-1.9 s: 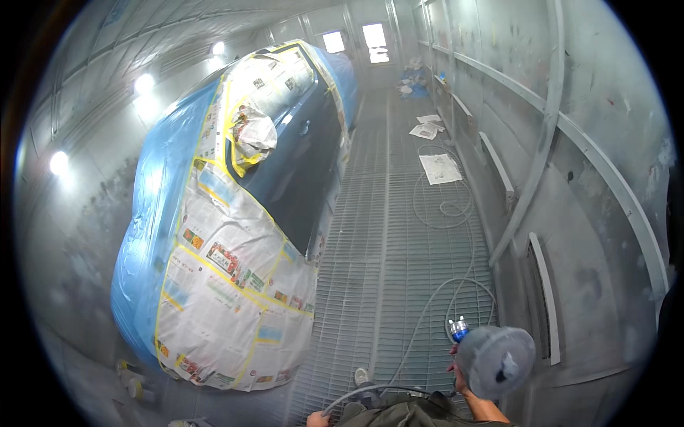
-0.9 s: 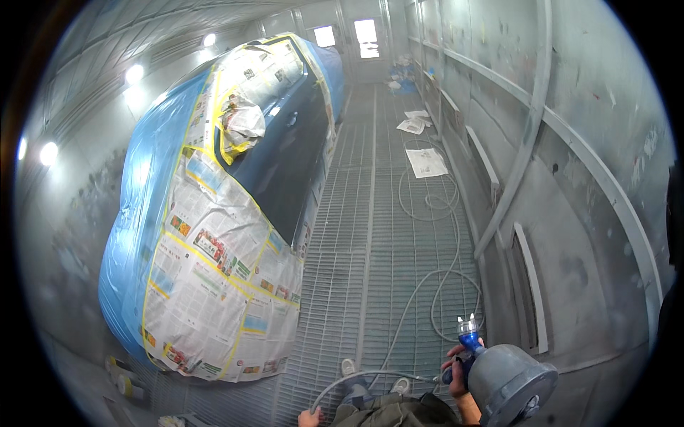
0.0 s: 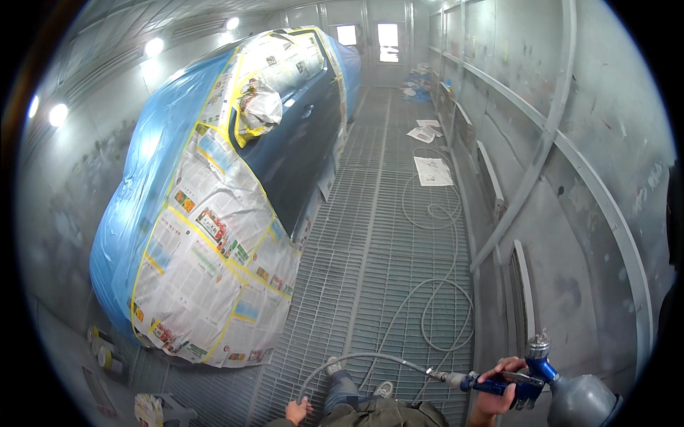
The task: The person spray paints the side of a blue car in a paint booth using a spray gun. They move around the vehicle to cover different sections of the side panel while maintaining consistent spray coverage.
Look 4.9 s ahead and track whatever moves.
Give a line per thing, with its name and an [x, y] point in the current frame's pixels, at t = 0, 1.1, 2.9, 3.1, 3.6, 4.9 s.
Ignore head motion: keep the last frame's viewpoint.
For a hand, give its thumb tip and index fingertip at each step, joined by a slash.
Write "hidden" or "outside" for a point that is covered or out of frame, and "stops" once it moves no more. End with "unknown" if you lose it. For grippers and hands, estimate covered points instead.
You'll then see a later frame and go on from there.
blue spray gun with gray cup: [549, 384] [457, 409] [419, 407] [416, 408] [425, 411] [460, 421]
gray air hose: [363, 354] [338, 394] outside outside outside [336, 407]
left hand: [304, 398]/[308, 406] [296, 415]/[295, 423] outside outside outside [302, 425]/outside
right hand: [510, 386]/[514, 362] [427, 395]/[445, 377] [419, 401]/[414, 394] [418, 402]/[412, 396] [425, 403]/[416, 401] [426, 412]/[436, 398]

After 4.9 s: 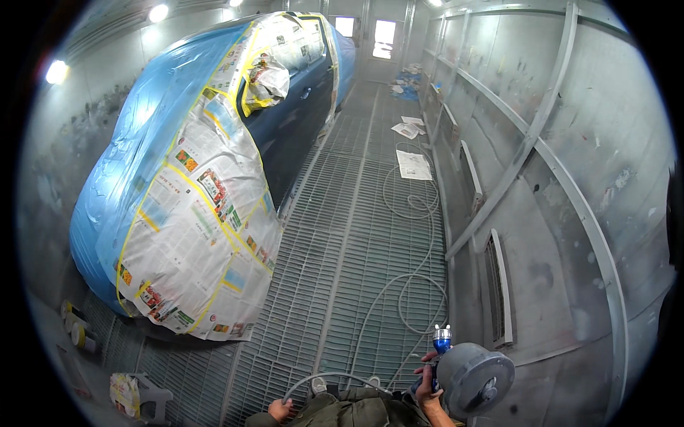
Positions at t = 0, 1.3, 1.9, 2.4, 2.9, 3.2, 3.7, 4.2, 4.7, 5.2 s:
blue spray gun with gray cup: [460, 374] [433, 363] [383, 386] [428, 351] [441, 322] [425, 311] [398, 297] [381, 274] [368, 258] [362, 257]
gray air hose: [331, 374] [328, 381] [311, 398] [318, 400] [341, 376] [323, 344] [319, 307] [313, 315] [305, 312] [298, 311]
left hand: [291, 400]/[293, 406] [292, 400]/[292, 408] [298, 410]/[296, 412] [305, 413]/[304, 415] [297, 402]/[294, 409] [281, 369]/[280, 372] [295, 321]/[291, 320] [294, 323]/[293, 322] [284, 322]/[284, 321] [275, 319]/[272, 320]
right hand: [427, 366]/[435, 352] [407, 380]/[412, 364] [379, 391]/[377, 374] [415, 369]/[414, 362] [420, 340]/[418, 335] [400, 318]/[405, 307] [379, 299]/[382, 291] [371, 289]/[372, 281] [360, 275]/[365, 268] [350, 276]/[355, 270]

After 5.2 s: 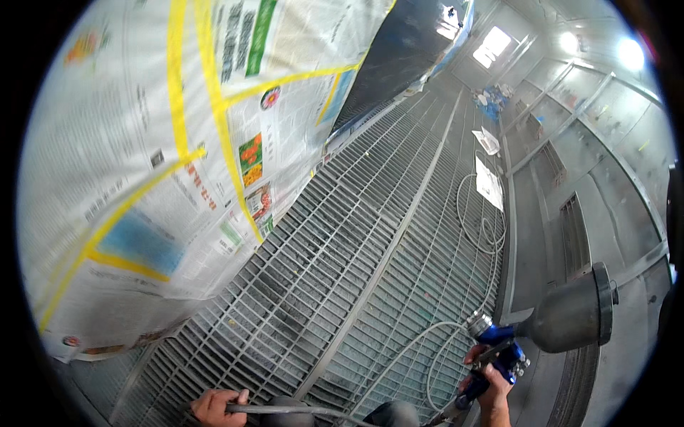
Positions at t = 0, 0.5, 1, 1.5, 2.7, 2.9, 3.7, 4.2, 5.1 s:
blue spray gun with gray cup: [529, 329] [609, 307] hidden [669, 230] hidden hidden hidden [658, 269] hidden
gray air hose: [321, 411] outside hidden [621, 354] [607, 381] [611, 378] [602, 347] [584, 368] [598, 377]
left hand: [243, 393]/[234, 395] outside outside outside outside outside outside/[353, 419] outside outside
right hand: [489, 364]/[486, 344] [597, 367]/[574, 352] unknown

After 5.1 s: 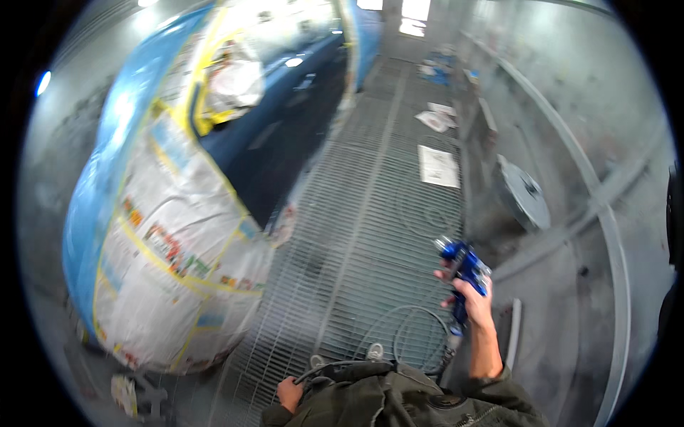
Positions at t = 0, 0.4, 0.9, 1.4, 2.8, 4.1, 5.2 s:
blue spray gun with gray cup: [482, 237] [465, 266] [426, 291] [425, 269] [374, 264] [408, 266] [425, 244]
gray air hose: [342, 363] [399, 312] [396, 365] [298, 350] [332, 324] [334, 304] [314, 291]
left hand: [301, 383]/[295, 382] [344, 352]/[345, 346] [411, 334]/[436, 319] [414, 308]/[423, 292] [329, 332]/[324, 325] [326, 303]/[326, 299] [331, 295]/[332, 294]
right hand: [458, 281]/[452, 259] [431, 313]/[425, 290] [402, 335]/[405, 320] [410, 308]/[409, 303] [368, 285]/[369, 278] [395, 281]/[396, 276] [417, 264]/[422, 258]

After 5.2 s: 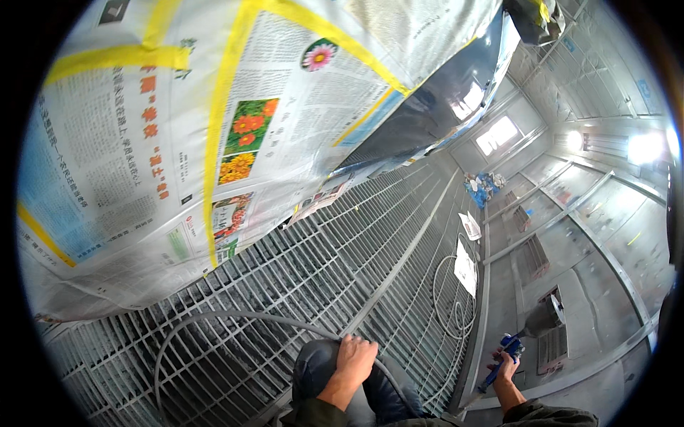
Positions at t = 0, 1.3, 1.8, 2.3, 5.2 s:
blue spray gun with gray cup: [529, 330] [524, 331] [520, 340] [512, 346] [511, 326]
gray air hose: [310, 328] [308, 325] [307, 326] [367, 362] [313, 325]
left hand: [364, 355]/[369, 354] [364, 350]/[371, 344] [357, 348]/[362, 345] [331, 338]/[336, 328] unknown
right hand: [504, 352]/[506, 347] [502, 351]/[503, 348] [498, 357]/[498, 354] [488, 363]/[487, 359] [488, 346]/[488, 344]

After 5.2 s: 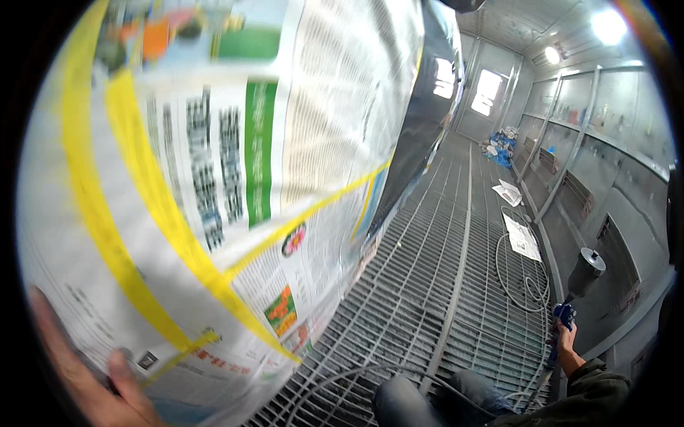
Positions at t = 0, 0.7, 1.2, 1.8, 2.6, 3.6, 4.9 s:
blue spray gun with gray cup: [574, 292] [568, 312] [576, 315] [568, 319] [516, 342] [519, 347] [646, 336]
gray air hose: [401, 368] [392, 358] [398, 359] [448, 372] [522, 402] [511, 405] [505, 389]
left hand: [83, 351]/[53, 304] [122, 345]/[43, 281] [112, 334]/[44, 272] [271, 399]/[241, 363] [532, 368]/[540, 353] [484, 393]/[491, 382] [426, 377]/[420, 379]
right hand: [560, 320]/[560, 318] [552, 332]/[551, 331] [557, 334]/[553, 336] [551, 343]/[548, 337] [512, 378]/[507, 357] [517, 377]/[509, 368] [631, 355]/[627, 341]

